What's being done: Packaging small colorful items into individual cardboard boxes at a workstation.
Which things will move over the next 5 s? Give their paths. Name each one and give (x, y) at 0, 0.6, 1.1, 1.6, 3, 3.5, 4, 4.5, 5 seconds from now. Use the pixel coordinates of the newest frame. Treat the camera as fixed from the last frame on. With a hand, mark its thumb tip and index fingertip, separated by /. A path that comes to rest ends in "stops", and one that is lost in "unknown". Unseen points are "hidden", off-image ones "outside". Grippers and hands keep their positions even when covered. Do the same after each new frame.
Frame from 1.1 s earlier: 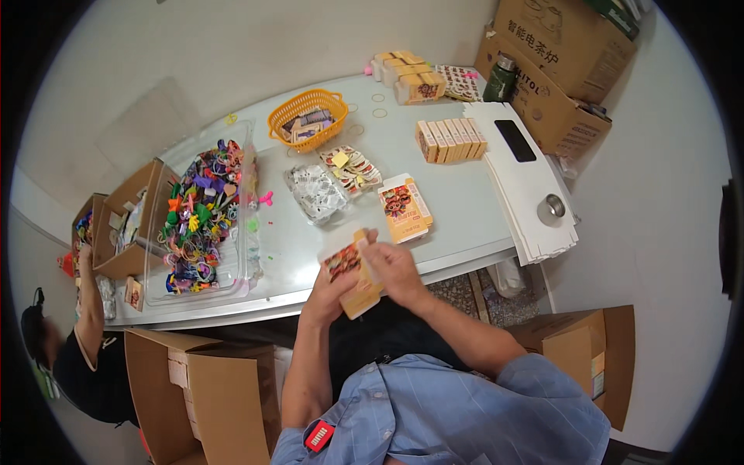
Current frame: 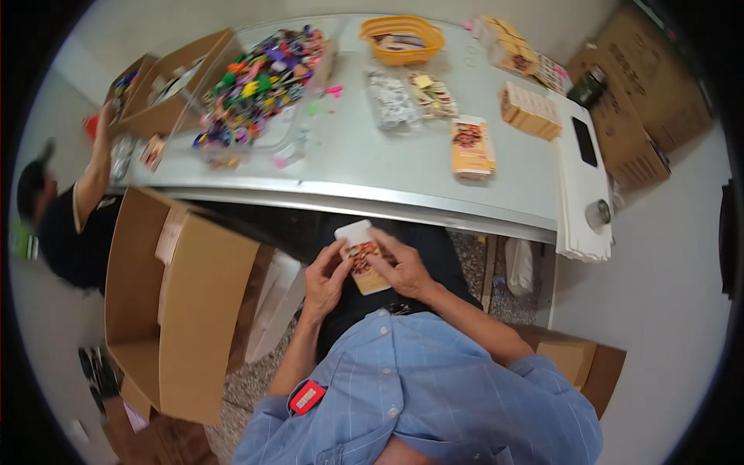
small orange printed cardboard box: (365, 259) (377, 278) (380, 281) (384, 295) (372, 164) stops
dark purple picture card: hidden hidden hidden hidden (408, 42) (421, 16) (365, 113) (370, 147) (373, 145)
left hand: (354, 257)/(349, 237) (361, 264)/(359, 246) (367, 269)/(369, 261) (369, 284)/(373, 276) (364, 183)/(351, 152) (359, 180)/(351, 146) (359, 176)/(352, 141) stops
right hand: (371, 260)/(370, 230) (380, 261)/(378, 249) (380, 266)/(376, 262) (385, 277)/(380, 269) (416, 46)/(396, 31) (425, 20)/(421, 4) (379, 113)/(378, 87) (415, 85)/(414, 75) (432, 80)/(429, 68)

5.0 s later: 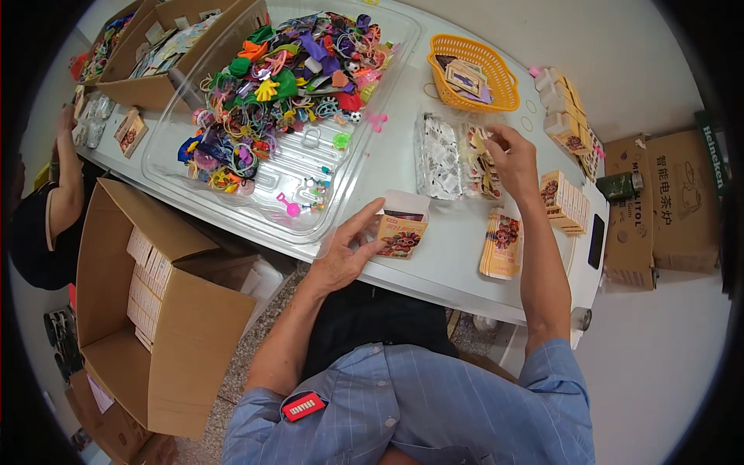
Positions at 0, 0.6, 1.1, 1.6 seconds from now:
right hand: (487, 144)/(489, 126) (476, 148)/(477, 139) (497, 150)/(495, 147) (427, 187)/(424, 168)

